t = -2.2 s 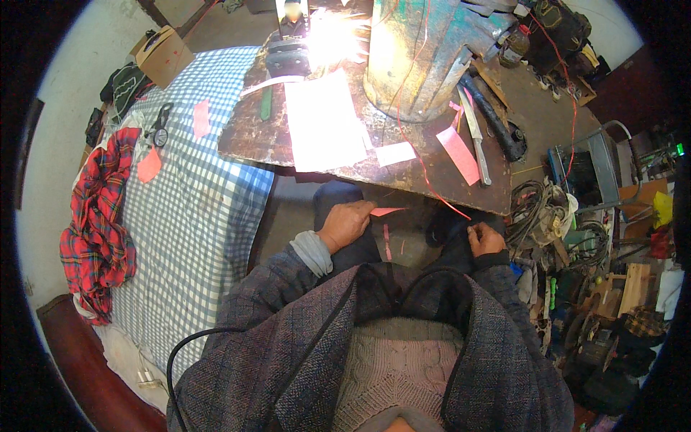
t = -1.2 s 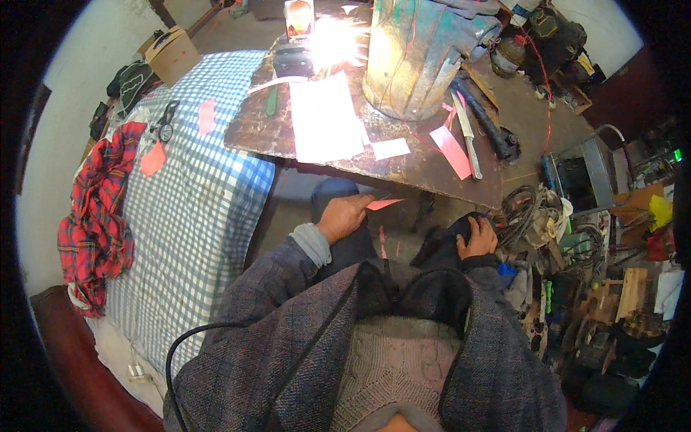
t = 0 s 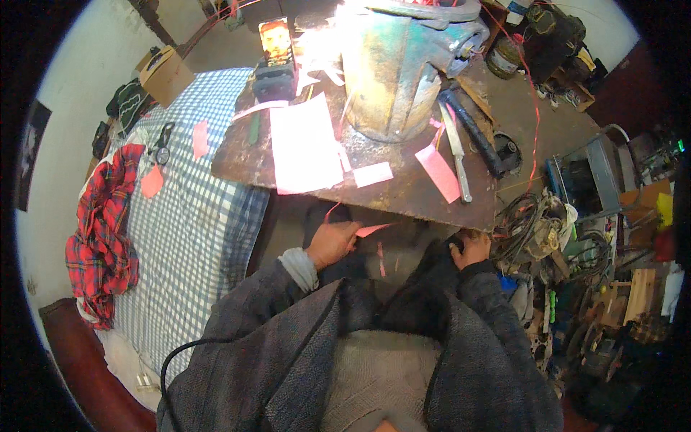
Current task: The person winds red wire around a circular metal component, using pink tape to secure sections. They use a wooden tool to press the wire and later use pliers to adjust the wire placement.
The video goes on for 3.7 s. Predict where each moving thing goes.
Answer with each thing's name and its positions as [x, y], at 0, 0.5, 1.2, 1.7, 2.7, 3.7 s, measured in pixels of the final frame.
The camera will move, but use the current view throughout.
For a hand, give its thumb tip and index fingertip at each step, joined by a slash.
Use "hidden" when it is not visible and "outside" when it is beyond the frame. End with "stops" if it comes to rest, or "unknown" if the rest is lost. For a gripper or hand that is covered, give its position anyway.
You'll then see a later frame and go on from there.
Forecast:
pink insulation paper piece: [370, 230] [373, 243] [298, 236] [90, 42] outside outside
left hand: [355, 237]/[359, 227] [354, 249]/[364, 236] [267, 246]/[269, 243] [90, 58]/[99, 66] outside outside
right hand: [453, 247]/[459, 235] [454, 249]/[456, 232] [520, 280]/[521, 277] unknown

